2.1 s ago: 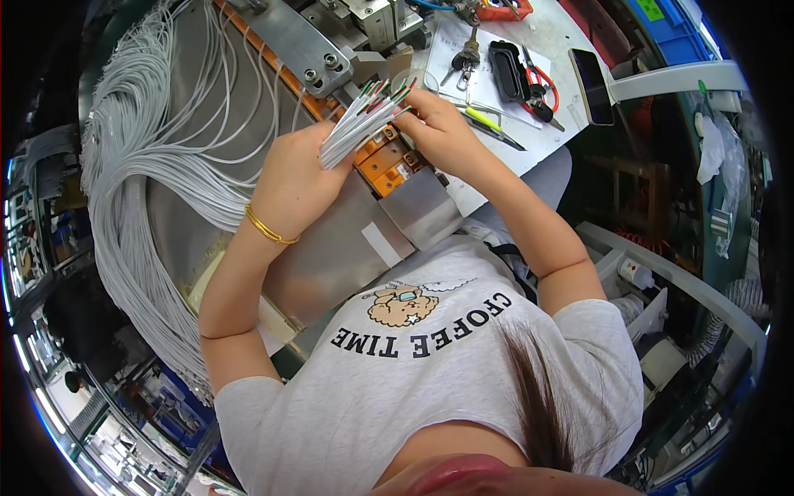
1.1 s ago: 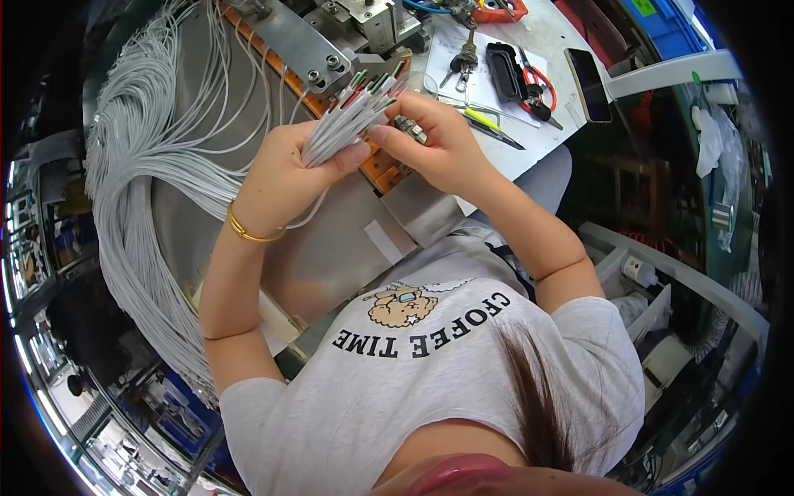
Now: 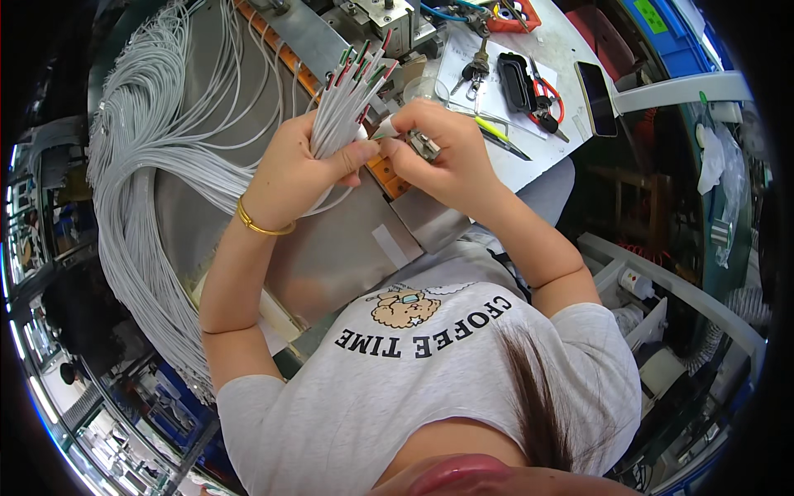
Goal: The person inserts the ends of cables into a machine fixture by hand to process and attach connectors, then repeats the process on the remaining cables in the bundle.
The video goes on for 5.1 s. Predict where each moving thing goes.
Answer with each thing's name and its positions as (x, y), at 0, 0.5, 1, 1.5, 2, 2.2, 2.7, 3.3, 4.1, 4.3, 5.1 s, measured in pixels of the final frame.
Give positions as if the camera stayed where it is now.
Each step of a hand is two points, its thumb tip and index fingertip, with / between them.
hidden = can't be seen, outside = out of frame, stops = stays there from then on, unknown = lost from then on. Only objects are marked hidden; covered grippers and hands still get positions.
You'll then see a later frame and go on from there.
bundle of white cables: (340, 114) (363, 128) (367, 130) (368, 129) (356, 129) (358, 128) (344, 120) (346, 121) (358, 118) (359, 128) (356, 128)
left hand: (377, 148)/(368, 137) (369, 161)/(367, 149) (367, 159)/(360, 160) (365, 155)/(360, 148) (378, 159)/(374, 145) (378, 160)/(372, 143) (375, 142)/(371, 134) (368, 139)/(364, 141) (377, 147)/(373, 149) (378, 156)/(375, 155) (387, 161)/(377, 153)
right hand: (389, 141)/(390, 136) (409, 119)/(415, 122) (412, 121)/(410, 124) (406, 119)/(406, 123) (394, 153)/(394, 139) (391, 156)/(390, 141) (386, 144)/(380, 135) (393, 126)/(393, 127) (411, 120)/(417, 123) (389, 146)/(395, 137) (396, 156)/(394, 139)

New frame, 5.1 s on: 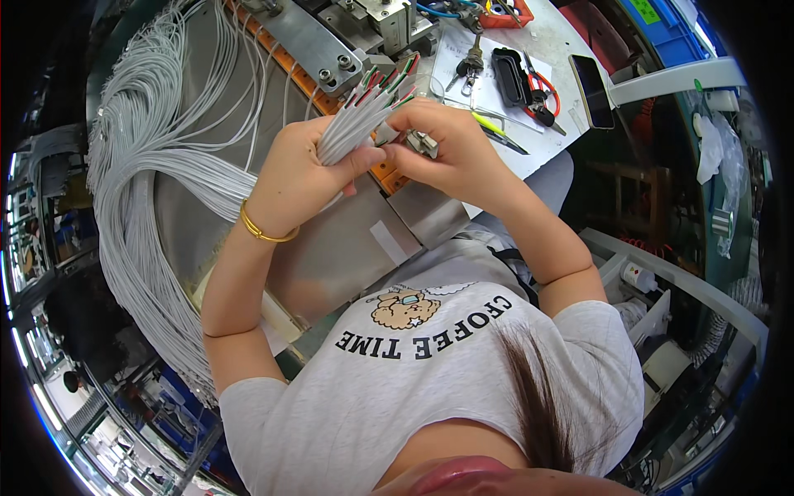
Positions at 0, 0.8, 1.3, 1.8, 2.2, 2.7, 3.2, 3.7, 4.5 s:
bundle of white cables: (351, 124) (350, 125) (333, 140) (338, 125) (346, 126) (339, 121) (358, 133) (363, 137) (349, 131)
left hand: (384, 156)/(373, 149) (374, 148)/(369, 149) (347, 173)/(345, 173) (364, 153)/(359, 161) (375, 151)/(373, 147) (367, 146)/(363, 150) (365, 160)/(364, 162) (358, 161)/(359, 155) (376, 155)/(369, 168)
right hand: (392, 151)/(390, 135) (387, 134)/(391, 134) (399, 114)/(414, 122) (399, 112)/(407, 117) (390, 148)/(391, 138) (387, 154)/(389, 146) (411, 111)/(416, 119) (403, 114)/(411, 123) (389, 139)/(385, 127)

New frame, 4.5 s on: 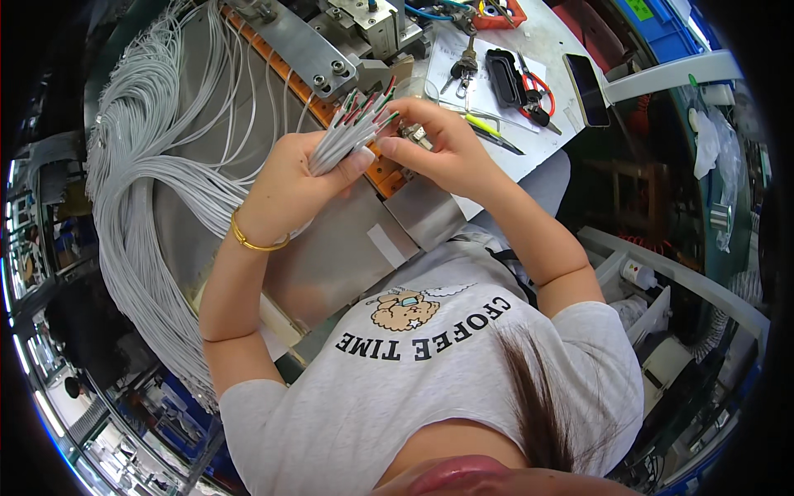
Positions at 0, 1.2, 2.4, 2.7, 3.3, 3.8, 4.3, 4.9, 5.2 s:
bundle of white cables: (342, 136) (333, 126) (343, 132) (359, 137) (354, 131) (344, 135) (341, 134) (343, 136) (359, 137)
left hand: (371, 160)/(364, 173) (372, 154)/(362, 151) (369, 155)/(365, 149) (361, 164)/(358, 161) (358, 155)/(352, 149) (372, 161)/(364, 163) (374, 148)/(370, 146) (366, 150)/(366, 158) (363, 164)/(354, 158)
right hand: (383, 144)/(378, 131) (385, 144)/(387, 135) (384, 129)/(398, 128) (400, 119)/(407, 122) (401, 118)/(412, 128) (385, 152)/(384, 140) (383, 141)/(380, 142) (393, 126)/(399, 135) (398, 121)/(407, 123)

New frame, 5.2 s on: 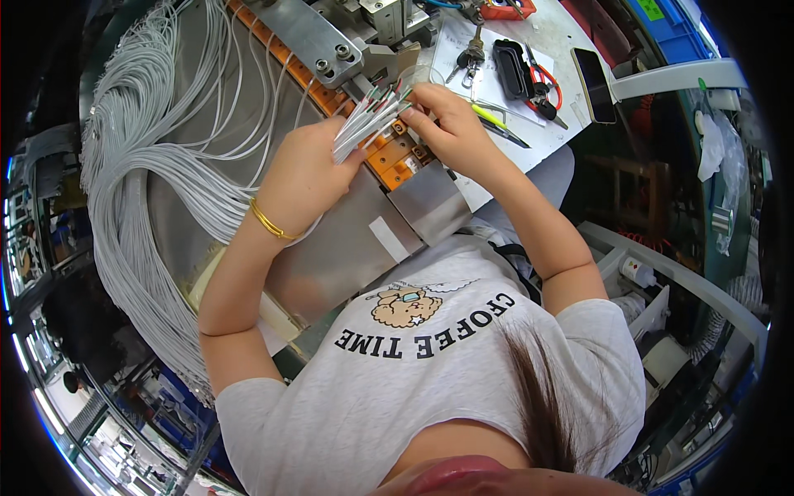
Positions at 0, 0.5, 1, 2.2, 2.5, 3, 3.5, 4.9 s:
bundle of white cables: (361, 125) (364, 126) (353, 118) (342, 123) (337, 119) (293, 103) (345, 111) (350, 117)
left hand: (365, 153)/(355, 147) (362, 153)/(352, 144) (353, 146)/(339, 134) (375, 155)/(370, 150) (374, 151)/(374, 146) (332, 124)/(324, 125) (365, 136)/(364, 141) (368, 151)/(358, 149)
right hand: (402, 109)/(411, 112) (407, 108)/(409, 106) (416, 93)/(416, 104) (391, 151)/(392, 139) (398, 136)/(399, 122) (405, 105)/(412, 109) stops

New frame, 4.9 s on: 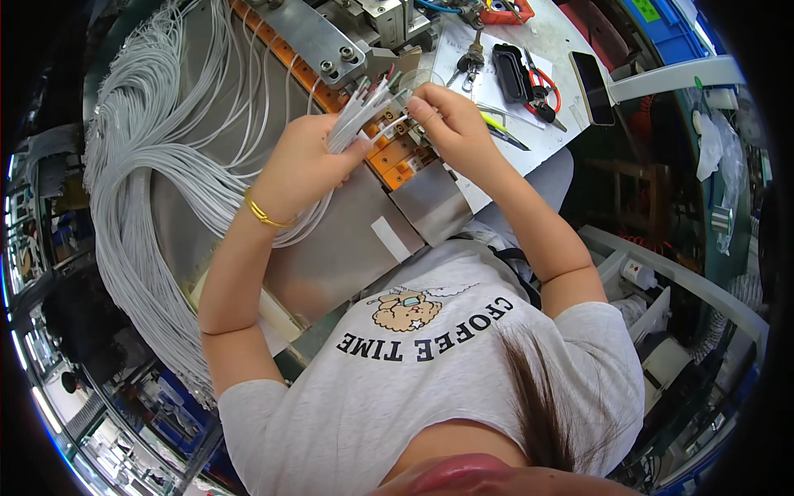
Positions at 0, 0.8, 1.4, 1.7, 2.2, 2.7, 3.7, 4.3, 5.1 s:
left hand: (372, 152)/(362, 151) (360, 172)/(351, 163) (367, 166)/(363, 151) (375, 160)/(368, 145) (373, 157)/(365, 158) (380, 155)/(375, 138) (368, 139)/(361, 137) (373, 144)/(372, 130) (370, 144)/(366, 136)
right hand: (407, 107)/(414, 116) (408, 111)/(414, 118) (383, 150)/(383, 137) (384, 156)/(387, 140) (392, 155)/(393, 140) (401, 127)/(403, 119) (410, 111)/(414, 121) (390, 145)/(390, 130) (400, 119)/(400, 118)

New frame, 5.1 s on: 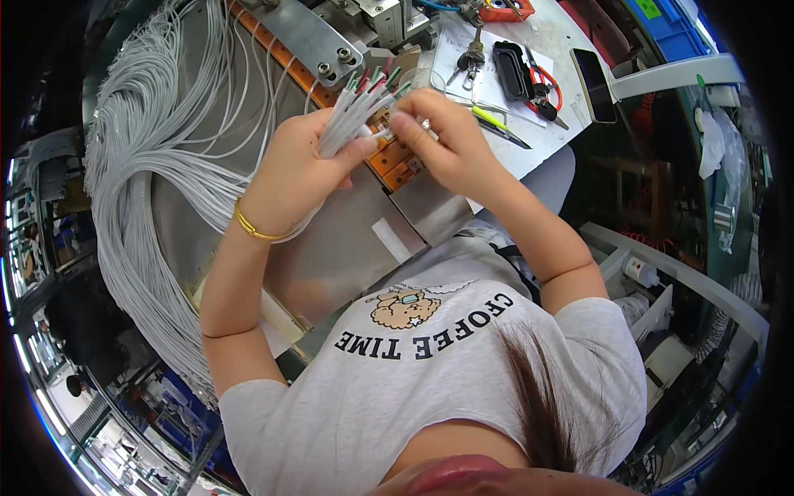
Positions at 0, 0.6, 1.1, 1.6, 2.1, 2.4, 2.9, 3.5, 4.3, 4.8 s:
bundle of white cables: (349, 119) (361, 126) (354, 127) (347, 118) (340, 115) (354, 120) (361, 127) (352, 125) (344, 118) (332, 114)
left hand: (370, 145)/(365, 137) (360, 153)/(355, 145) (380, 154)/(374, 155) (374, 146)/(371, 148) (374, 151)/(371, 148) (381, 139)/(377, 132) (363, 153)/(359, 145) (375, 147)/(369, 157) (379, 151)/(374, 153) (355, 147)/(349, 142)
right hand: (400, 120)/(400, 119) (399, 110)/(406, 121) (393, 127)/(393, 124) (390, 149)/(395, 132) (399, 136)/(399, 126) (390, 127)/(392, 120) (400, 107)/(407, 116) (395, 131)/(394, 126) (400, 138)/(400, 128) (401, 106)/(408, 116)

